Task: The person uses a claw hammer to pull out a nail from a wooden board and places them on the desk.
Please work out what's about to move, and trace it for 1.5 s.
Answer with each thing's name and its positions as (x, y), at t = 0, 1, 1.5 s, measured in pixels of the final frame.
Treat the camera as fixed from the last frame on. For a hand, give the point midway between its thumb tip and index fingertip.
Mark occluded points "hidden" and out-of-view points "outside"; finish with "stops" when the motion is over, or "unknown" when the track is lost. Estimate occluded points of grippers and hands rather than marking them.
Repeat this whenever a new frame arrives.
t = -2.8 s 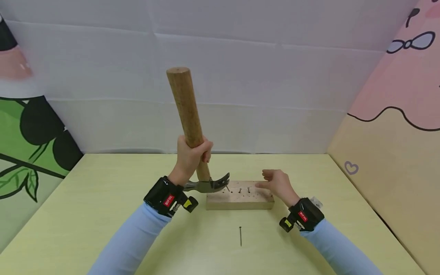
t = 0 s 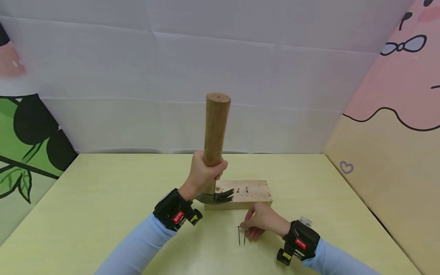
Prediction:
claw hammer with wooden handle: (213, 153) (225, 158) (230, 158)
left hand: (218, 165) (225, 168) (230, 168)
right hand: (237, 224) (255, 180) (255, 186)

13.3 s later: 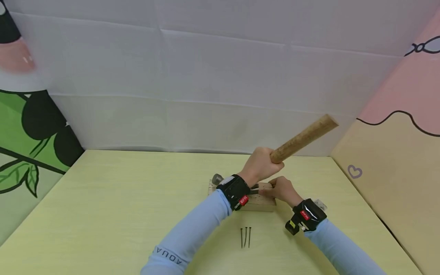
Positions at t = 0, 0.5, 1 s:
claw hammer with wooden handle: (280, 154) (277, 153) (249, 147)
left hand: (271, 165) (269, 163) (249, 156)

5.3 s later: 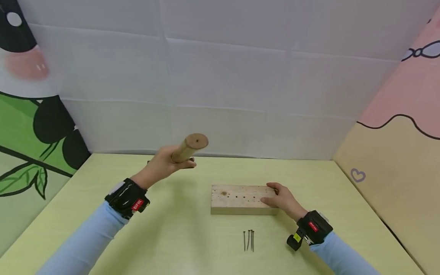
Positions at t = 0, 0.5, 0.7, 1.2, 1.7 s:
claw hammer with wooden handle: (181, 154) (161, 164) (154, 166) (138, 174) hidden
left hand: (187, 162) (163, 170) (157, 172) (143, 176) unknown

